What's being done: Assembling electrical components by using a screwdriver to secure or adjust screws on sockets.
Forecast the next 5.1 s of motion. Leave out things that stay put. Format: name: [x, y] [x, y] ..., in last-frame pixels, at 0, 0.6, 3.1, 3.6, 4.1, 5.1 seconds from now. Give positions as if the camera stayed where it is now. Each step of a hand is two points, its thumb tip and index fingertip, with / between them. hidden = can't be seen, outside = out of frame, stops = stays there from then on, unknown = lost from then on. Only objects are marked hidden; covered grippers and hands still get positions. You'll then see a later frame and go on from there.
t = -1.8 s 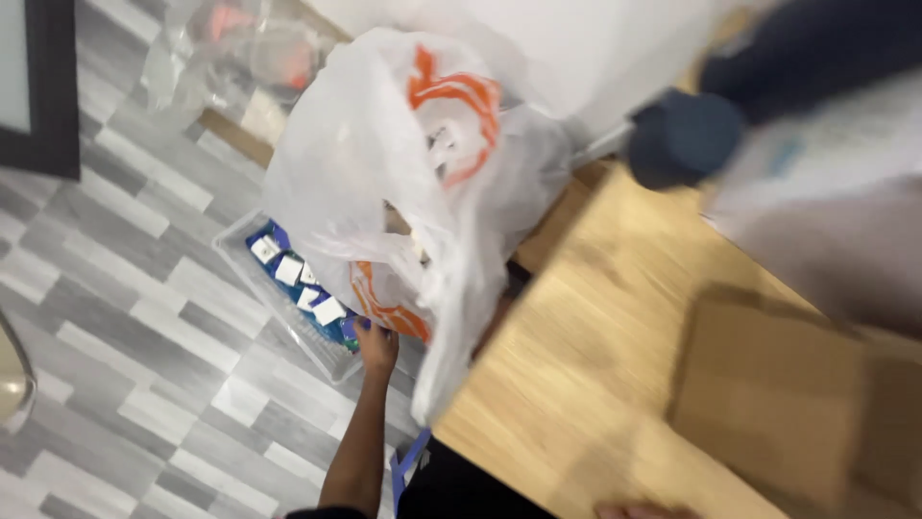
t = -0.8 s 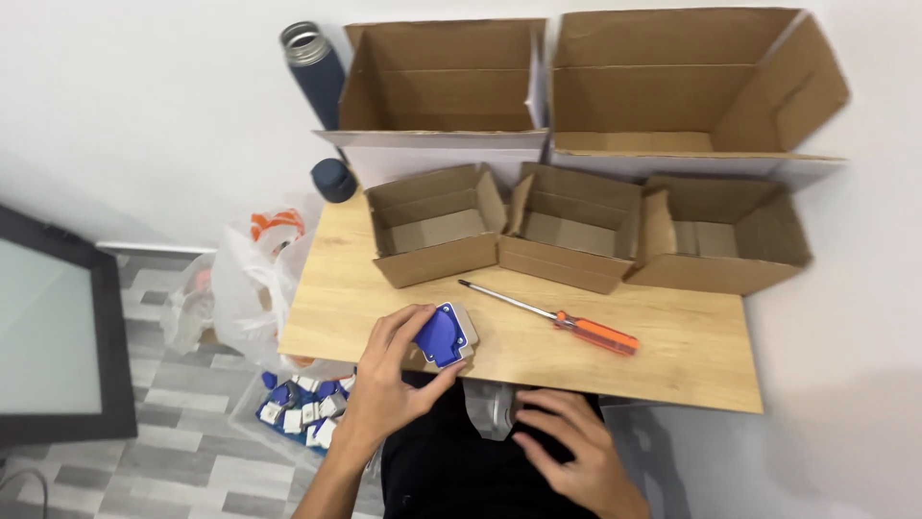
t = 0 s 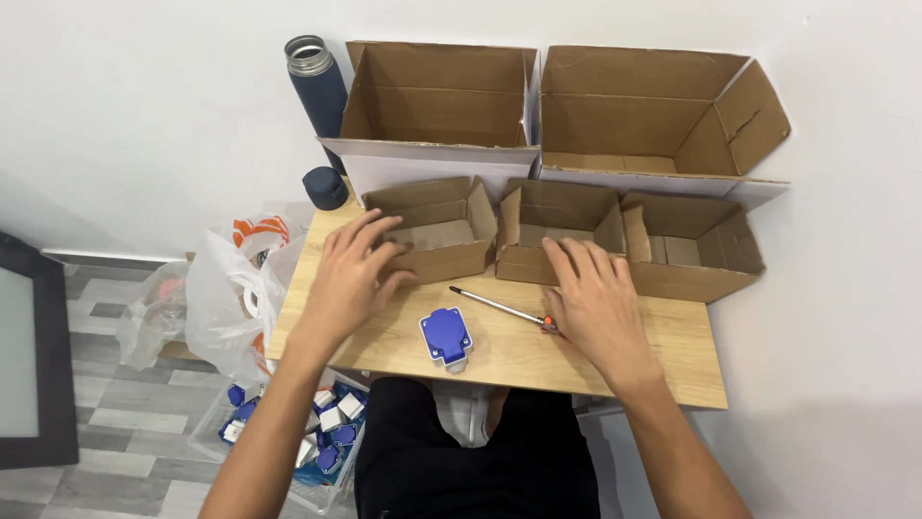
blue and white socket: [445, 336] [445, 336] [445, 336] [445, 336] [445, 336] [472, 340]
small open cardboard box: [428, 232] [413, 218] [418, 225] stops
left hand: [414, 277]/[405, 254] [389, 253]/[375, 239] unknown
right hand: [555, 293]/[548, 244] [536, 263]/[531, 234] unknown

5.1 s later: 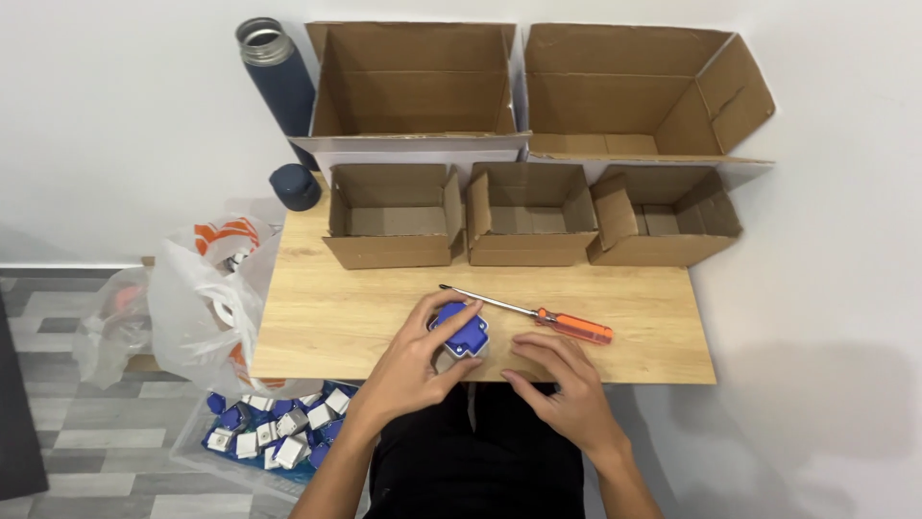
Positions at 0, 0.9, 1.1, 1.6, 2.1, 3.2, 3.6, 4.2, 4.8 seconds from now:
blue and white socket: [460, 330] [483, 346] stops
left hand: [479, 362]/[483, 302] [499, 375]/[488, 322] stops
right hand: [506, 373]/[513, 347] [495, 343]/[490, 336] [498, 343]/[488, 338] [489, 350]/[488, 334] [494, 345]/[487, 331] [492, 352]/[487, 351] [499, 350]/[485, 341] [538, 229]/[538, 217] [537, 212]/[542, 194]

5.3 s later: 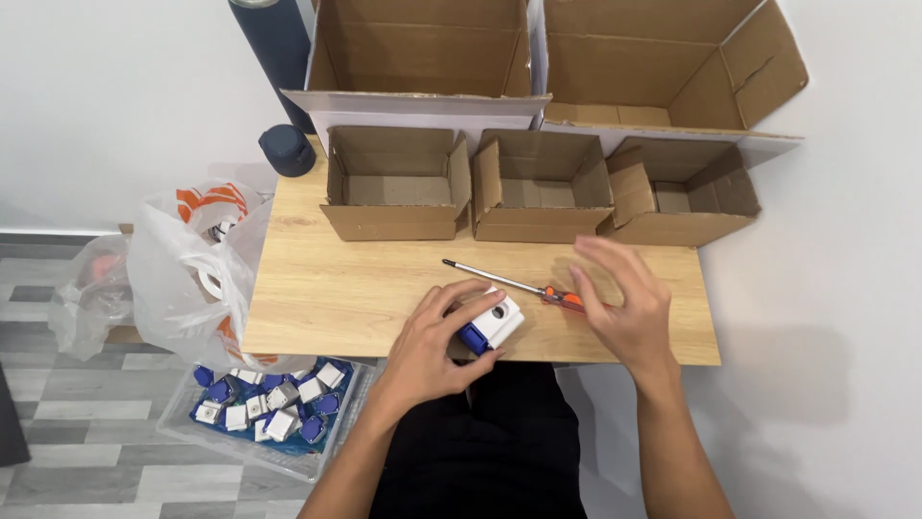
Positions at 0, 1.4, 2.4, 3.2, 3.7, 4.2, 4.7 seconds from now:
orange-handled screwdriver: [537, 290] [600, 392] [577, 402] [574, 394] [580, 391] stops
right hand: [572, 269]/[573, 247] [634, 442]/[631, 416] [625, 437]/[594, 425] [601, 452]/[604, 418] [622, 430]/[609, 415] [608, 439]/[620, 424] [616, 433]/[622, 414]

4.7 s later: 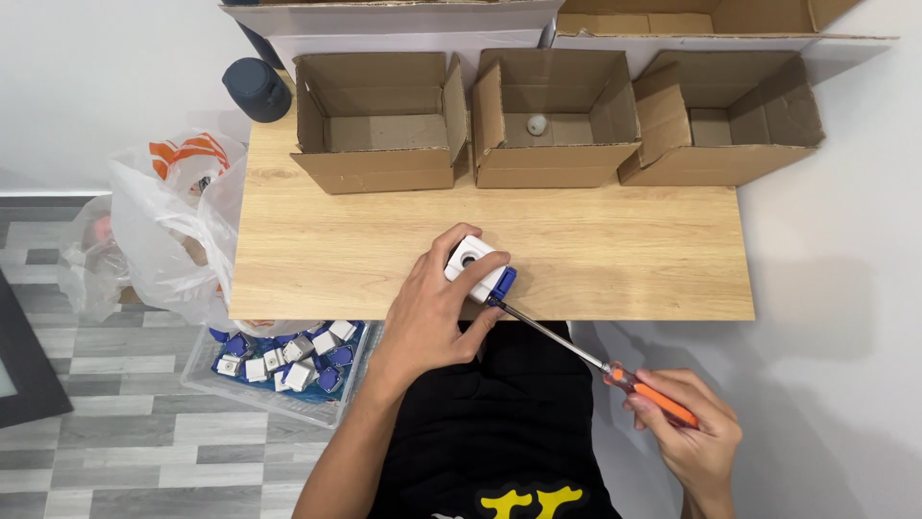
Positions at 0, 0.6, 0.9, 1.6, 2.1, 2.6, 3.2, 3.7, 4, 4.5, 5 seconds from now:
right hand: [635, 396]/[642, 376] [659, 380]/[635, 380] [643, 394]/[649, 377] [656, 389]/[648, 371] [640, 404]/[668, 358] [657, 399]/[666, 380] [662, 385]/[642, 378] [642, 407]/[657, 395] [669, 394]/[644, 373] [646, 408]/[660, 391] [678, 394]/[649, 375]

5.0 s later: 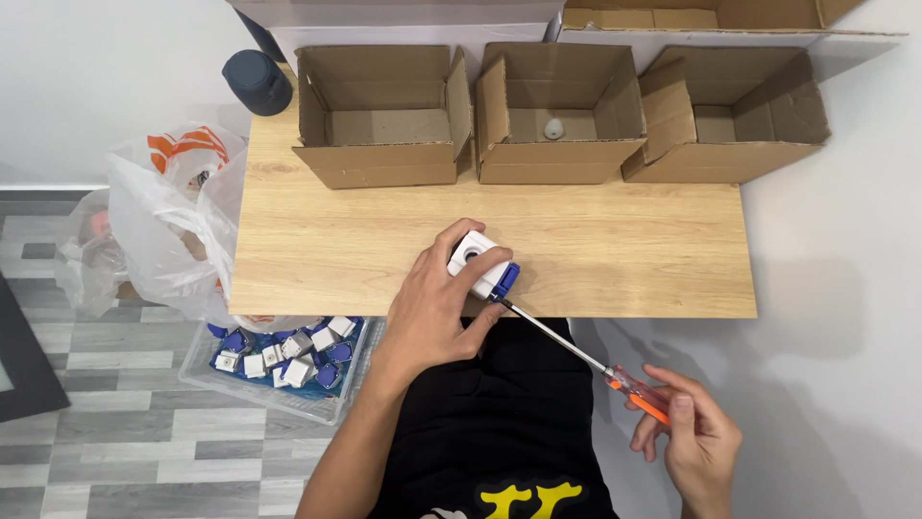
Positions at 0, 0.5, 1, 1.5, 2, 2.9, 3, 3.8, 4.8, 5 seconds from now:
orange-handled screwdriver: [601, 369] [612, 369] [609, 370] [606, 374] [605, 370] [619, 355] [606, 347] [603, 323] [599, 355] [591, 358]
small metal screw: hidden hidden hidden hidden hidden [501, 276] [487, 267] [381, 105] [410, 113] [410, 113]
left hand: [499, 306]/[506, 254] [501, 304]/[507, 253] [500, 305]/[506, 254] [500, 304]/[508, 254] [500, 305]/[507, 253] [456, 295]/[475, 254] [459, 292]/[492, 255] [378, 106]/[379, 81] [503, 294]/[502, 244] [502, 288]/[507, 244]
right hand: [679, 392]/[650, 373] [675, 399]/[667, 388] [674, 397]/[663, 387] [660, 403]/[647, 385] [656, 400]/[653, 369] [661, 402]/[678, 378] [646, 393]/[662, 368] [640, 373]/[654, 355] [655, 400]/[646, 374] [646, 404]/[637, 378]

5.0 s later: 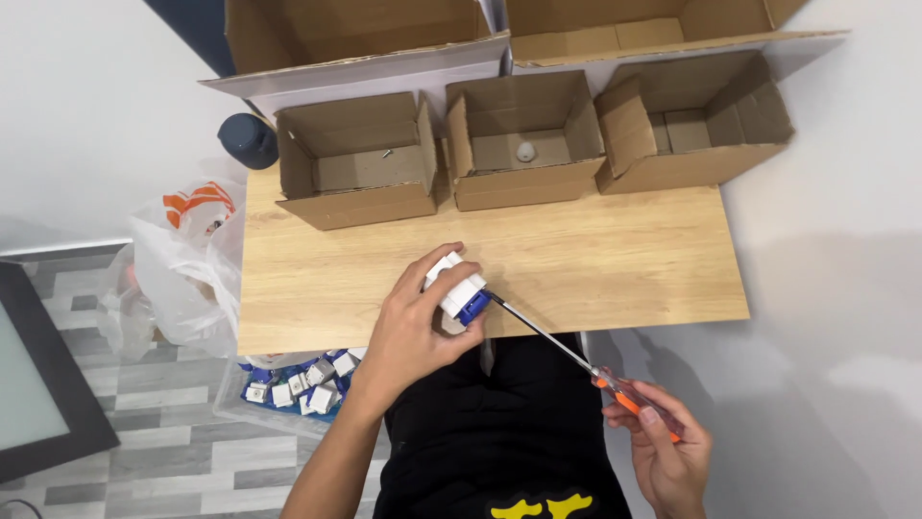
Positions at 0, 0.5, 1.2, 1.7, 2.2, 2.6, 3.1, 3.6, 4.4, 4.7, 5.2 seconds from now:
orange-handled screwdriver: [589, 369] [581, 367] [571, 374] [573, 377] [567, 382] [583, 378] stops
right hand: [647, 413]/[637, 387] [637, 410]/[628, 382] [624, 408]/[598, 385] [604, 429]/[610, 391] [624, 408]/[603, 388] [616, 420]/[625, 394] [636, 403]/[622, 393] [630, 410]/[641, 369] [661, 387]/[630, 377] [632, 413]/[640, 388] [643, 401]/[628, 388]

